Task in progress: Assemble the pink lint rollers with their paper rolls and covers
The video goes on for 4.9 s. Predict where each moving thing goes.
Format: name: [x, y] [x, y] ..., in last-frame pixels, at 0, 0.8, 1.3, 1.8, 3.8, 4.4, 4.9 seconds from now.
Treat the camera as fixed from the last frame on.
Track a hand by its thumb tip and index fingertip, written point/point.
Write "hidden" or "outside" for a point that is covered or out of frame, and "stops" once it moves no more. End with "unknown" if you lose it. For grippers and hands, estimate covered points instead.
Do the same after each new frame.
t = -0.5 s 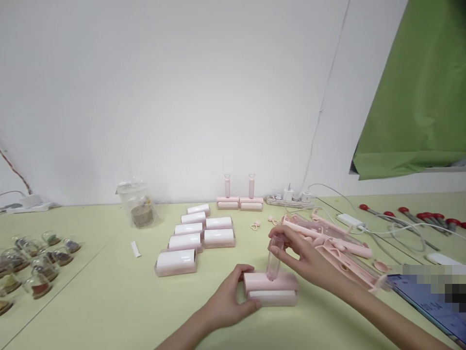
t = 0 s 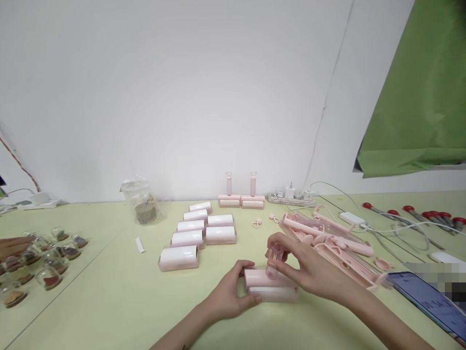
pink lint roller head with cover: [271, 285] [270, 286] [272, 289] [276, 290] hidden [259, 268] [229, 207]
translucent pink handle: [275, 261] [272, 259] [274, 256] [275, 260] hidden [271, 237] [229, 189]
pink heart-loop handle cap: [257, 223] [282, 218] [283, 238] [278, 238] [277, 244] [276, 220] [230, 178]
left hand: [260, 302]/[254, 269] [258, 303]/[247, 256] [284, 260]/[289, 257] [291, 264]/[287, 261] unknown
right hand: [276, 262]/[273, 257] [275, 219]/[266, 218] [277, 239]/[270, 241] [275, 241]/[272, 245] [260, 250]/[264, 259] [270, 217]/[270, 227] [225, 176]/[227, 180]

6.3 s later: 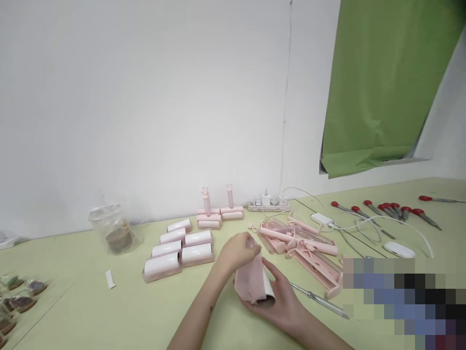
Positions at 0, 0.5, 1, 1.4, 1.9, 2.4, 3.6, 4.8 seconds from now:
white paper roll: [261, 283] [270, 274] [274, 277] [265, 296] [252, 306] [249, 300] [255, 290] [215, 284]
translucent pink cover: [248, 279] [234, 275] [237, 277] [241, 274] stops
round pink roll end cap: hidden [257, 265] [258, 267] [230, 278] [242, 279] [234, 273] hidden hidden
round pink roll end cap: hidden [260, 279] [262, 283] [251, 305] hidden hidden [255, 307] hidden
left hand: [257, 246]/[255, 246] [218, 258]/[214, 246] [230, 289]/[229, 268] [232, 277]/[230, 268] [237, 280]/[247, 277] [234, 282]/[239, 270] [234, 287]/[233, 272] [208, 264]/[207, 257]
right hand: [261, 276]/[249, 269] [271, 256]/[258, 257] [269, 259]/[259, 256] [259, 272]/[244, 273] unknown

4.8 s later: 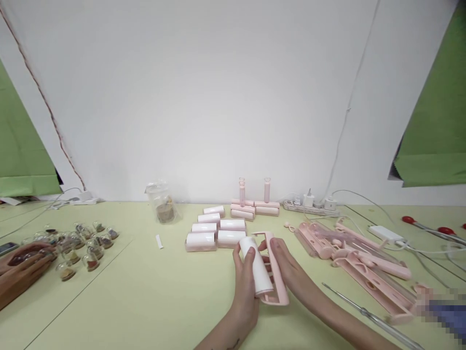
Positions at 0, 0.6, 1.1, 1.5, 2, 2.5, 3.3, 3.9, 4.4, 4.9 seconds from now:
white paper roll: [256, 265] [262, 271] [268, 280] [283, 309] [285, 315] [283, 325] [284, 317] [282, 257] [278, 279] [280, 282]
translucent pink cover: [281, 265] [281, 265] [281, 265] [281, 265] [281, 265] [281, 265] [281, 265] [279, 273] [278, 285] [280, 287]
pink roller frame: [275, 269] [276, 275] [286, 292] [301, 324] [305, 322] [305, 342] [305, 321] [280, 241] [277, 267] [279, 268]
left hand: [251, 245]/[247, 240] [274, 262]/[251, 244] [281, 325]/[271, 269] outside/[288, 295] [298, 342]/[293, 301] outside/[295, 327] unknown
right hand: [272, 241]/[259, 245] [271, 244]/[265, 252] [294, 283]/[284, 277] [315, 322]/[307, 319] [305, 325]/[304, 326] [319, 345]/[313, 343] [313, 335]/[306, 318] [282, 243]/[276, 240] [281, 246]/[273, 239] [311, 221]/[315, 221]

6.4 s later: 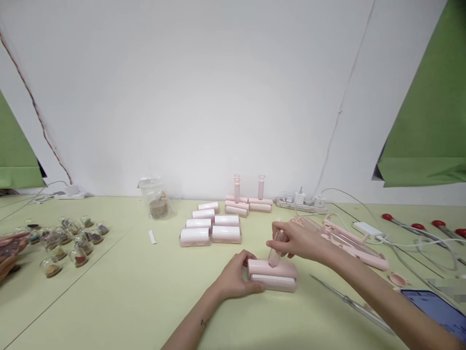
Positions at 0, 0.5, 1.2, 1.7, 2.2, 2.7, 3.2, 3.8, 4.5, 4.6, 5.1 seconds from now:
white paper roll: [273, 282] [275, 286] [264, 299] [269, 301] [268, 301] [268, 303] [267, 303] [277, 302] [274, 305] [275, 306] [256, 280]
translucent pink cover: [273, 288] [279, 291] [265, 307] [269, 305] [268, 307] [268, 311] [267, 310] [277, 309] [274, 311] [275, 312] [256, 285]
pink roller frame: [272, 268] [267, 279] [263, 285] [277, 288] [275, 288] [272, 290] [273, 291] [280, 290] [278, 291] [279, 292] [257, 267]
translucent pink handle: [276, 249] [275, 257] [265, 267] [269, 262] [270, 266] [271, 267] [271, 270] hidden hidden hidden [260, 252]
pink heart-loop handle cap: hidden hidden [287, 223] [270, 214] [271, 239] [270, 244] [271, 241] [274, 242] [268, 243] [269, 243] [265, 228]
left hand: [264, 291]/[256, 263] [275, 305]/[256, 283] [255, 313]/[243, 251] [294, 260]/[278, 269] [273, 258]/[277, 275] [266, 257]/[277, 276] [270, 256]/[277, 276] [269, 238]/[281, 249] [257, 241]/[270, 270] [258, 240]/[271, 269] [262, 234]/[265, 230]
right hand: [269, 245]/[280, 243] [270, 245]/[279, 247] [286, 217]/[285, 217] [267, 215]/[267, 218] [271, 245]/[257, 229] [267, 249]/[261, 239] [253, 236]/[248, 249] [258, 246]/[245, 249] [259, 250]/[252, 261] [258, 249]/[249, 256] [264, 234]/[261, 236]

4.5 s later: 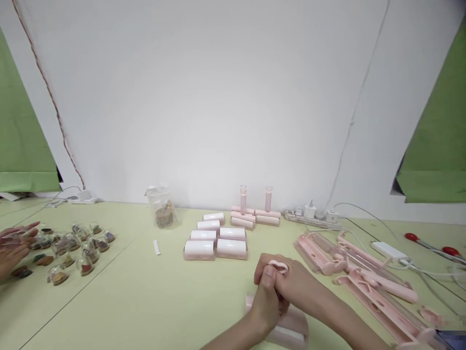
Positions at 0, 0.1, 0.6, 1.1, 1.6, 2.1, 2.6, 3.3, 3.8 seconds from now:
white paper roll: [285, 335] [286, 338] [265, 304] [270, 228] stops
translucent pink cover: [285, 343] [286, 345] [265, 310] [270, 231] stops
pink roller frame: [290, 320] [290, 321] [266, 290] [270, 221] stops
translucent pink handle: hidden hidden [269, 274] [271, 208] stops
pink heart-loop handle cap: [278, 265] [279, 265] [275, 248] [273, 196] stops
white paper roll: [199, 248] [199, 248] [199, 248] [201, 249] [206, 260] [298, 302] [306, 299] [305, 304] [302, 323]
translucent pink cover: [199, 257] [199, 257] [199, 257] [202, 258] [209, 270] [287, 282] [253, 267] [238, 277] [238, 277]
round pink roll end cap: hidden hidden hidden hidden hidden hidden [294, 294] [293, 302] [287, 326]
left hand: [265, 262]/[280, 295] [267, 261]/[281, 294] [271, 256]/[274, 249] [198, 260]/[196, 236] [198, 270]/[196, 256] [288, 246]/[274, 260] [241, 246]/[236, 247] [283, 278]/[281, 277] [284, 286]/[286, 274]
right hand: [268, 271]/[260, 283] [267, 270]/[257, 278] [273, 254]/[270, 256] [269, 198]/[270, 197] [277, 275]/[268, 258] [291, 271]/[271, 276] [298, 273]/[281, 270] [295, 272]/[282, 280] [286, 285]/[276, 302]

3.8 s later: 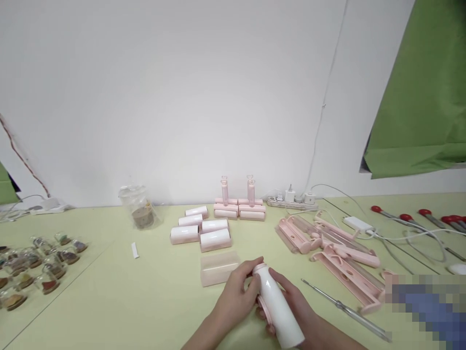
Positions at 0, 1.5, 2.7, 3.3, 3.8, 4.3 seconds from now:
white paper roll: [278, 305] [269, 275] [261, 301] [250, 285] stops
round pink roll end cap: [265, 310] [255, 260] [264, 341] [256, 331] outside outside
pink roller frame: [293, 234] [293, 234] [293, 234] [294, 207] outside outside
left hand: [261, 272]/[264, 260] [254, 270]/[258, 251] [269, 281]/[250, 265] [256, 271]/[242, 254] [253, 272]/[238, 256] [255, 273]/[238, 257]
right hand: [265, 270]/[255, 289] [277, 258]/[262, 255] [276, 243]/[270, 225] [301, 211]/[306, 205] [280, 342]/[270, 334] outside/[268, 343]

